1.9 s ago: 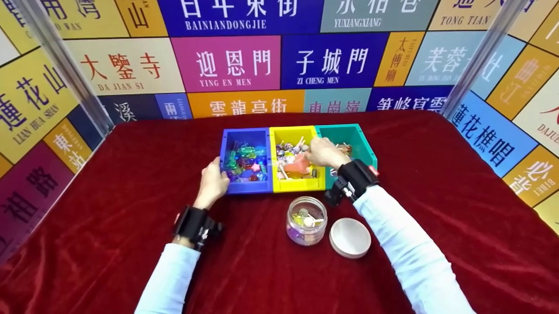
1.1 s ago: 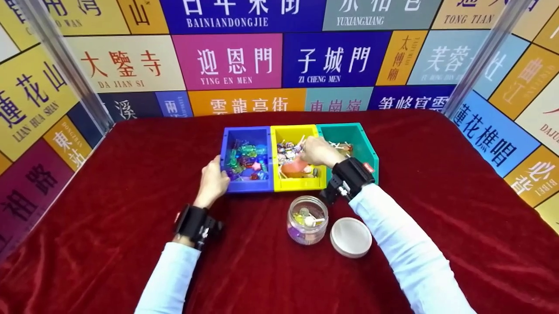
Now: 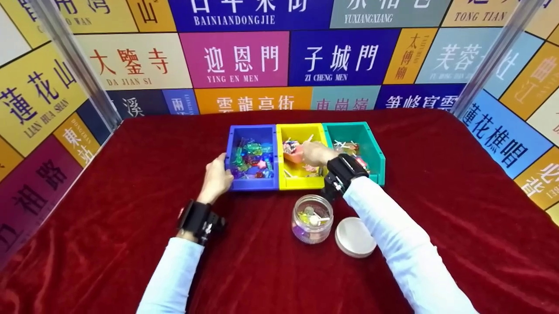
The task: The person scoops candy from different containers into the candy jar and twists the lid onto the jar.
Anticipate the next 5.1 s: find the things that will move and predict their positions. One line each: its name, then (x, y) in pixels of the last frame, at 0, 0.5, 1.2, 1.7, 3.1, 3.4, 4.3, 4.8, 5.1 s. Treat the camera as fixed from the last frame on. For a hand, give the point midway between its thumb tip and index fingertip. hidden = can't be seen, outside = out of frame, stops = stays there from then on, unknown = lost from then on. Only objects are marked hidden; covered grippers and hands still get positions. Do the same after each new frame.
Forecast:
pink plastic scoop: (295, 155) (295, 155) (296, 153) (295, 150) (300, 143) (302, 142) (316, 153) (327, 181) (335, 191)
left hand: (232, 158) (233, 159) (233, 159) (234, 159) (234, 158) (234, 157) (272, 154) (301, 177) (312, 193)
right hand: (310, 154) (313, 157) (307, 156) (306, 149) (313, 151) (317, 150) (337, 159) (352, 183) (363, 193)

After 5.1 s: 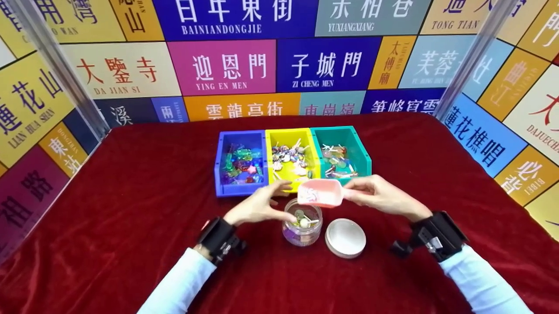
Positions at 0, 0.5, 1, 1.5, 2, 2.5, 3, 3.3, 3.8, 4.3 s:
pink plastic scoop: (323, 193) (329, 200) (329, 203) (330, 202) (330, 199) (357, 160) (352, 162) (351, 164) (344, 167) (339, 166)
left hand: (300, 196) (307, 212) (307, 214) (308, 214) (305, 211) (264, 170) (227, 161) (223, 162) stops
right hand: (349, 194) (353, 200) (350, 202) (352, 201) (354, 198) (375, 159) (370, 158) (366, 156) (360, 160) (358, 160)

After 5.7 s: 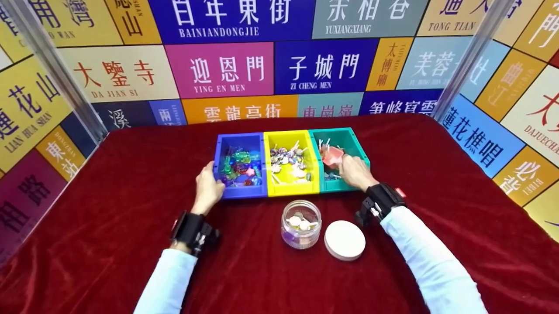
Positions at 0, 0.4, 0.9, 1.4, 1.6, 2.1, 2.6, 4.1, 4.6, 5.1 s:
pink plastic scoop: (333, 157) (332, 157) (334, 155) (336, 154) (338, 153) (340, 156) (333, 175) (328, 201) stops
left hand: (221, 168) (221, 168) (222, 167) (224, 164) (227, 162) (257, 160) (292, 190) (305, 217) stops
right hand: (348, 163) (346, 161) (348, 158) (349, 157) (352, 157) (356, 164) (355, 180) (349, 202) (349, 203) (348, 198)

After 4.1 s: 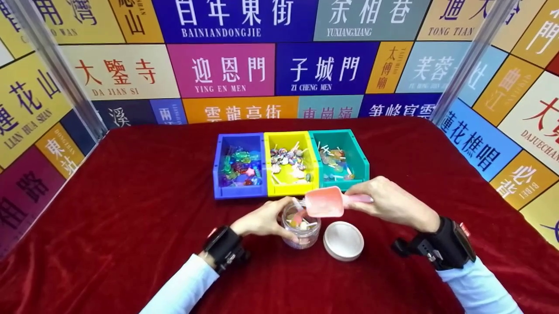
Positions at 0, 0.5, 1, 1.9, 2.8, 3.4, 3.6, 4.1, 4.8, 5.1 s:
pink plastic scoop: (328, 201) (327, 203) (325, 200) (302, 168) (296, 169) (292, 172) (293, 173) (290, 169) (285, 172) (285, 170)
left hand: (305, 217) (305, 218) (303, 215) (228, 160) (221, 168) stops
right hand: (349, 202) (348, 204) (348, 199) (319, 164) (306, 155) (307, 163) (308, 160) (306, 158) (300, 163) (300, 160)

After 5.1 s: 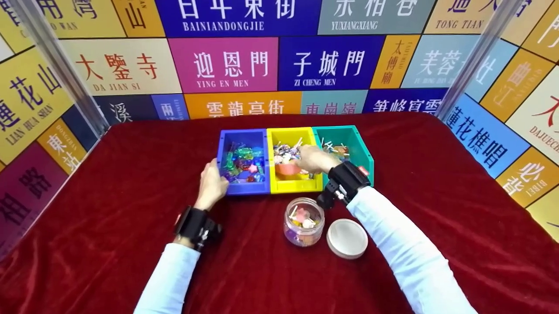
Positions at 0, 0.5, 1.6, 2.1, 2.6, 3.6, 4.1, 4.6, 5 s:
pink plastic scoop: (288, 167) (292, 163) (291, 160) (289, 162) (290, 160) hidden (290, 150) (294, 145) (304, 144)
left hand: (225, 164) (224, 165) (225, 165) (224, 164) (225, 164) (225, 165) (225, 165) (228, 161) (247, 153)

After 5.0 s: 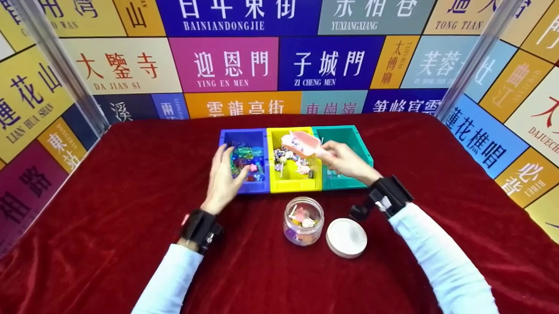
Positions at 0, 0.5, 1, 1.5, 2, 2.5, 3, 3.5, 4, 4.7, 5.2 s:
pink plastic scoop: (304, 144) (318, 163) (327, 197) (328, 200) (330, 200) (331, 195) (294, 165) (253, 168) (245, 172) (237, 174) (236, 171)
left hand: (247, 153) (291, 183) (306, 208) (309, 215) (309, 215) (305, 211) (258, 163) (221, 158) (223, 162) stops
right hand: (322, 151) (342, 167) (355, 194) (351, 197) (352, 199) (352, 192) (314, 163) (274, 159) (262, 158) (254, 166) (253, 168)

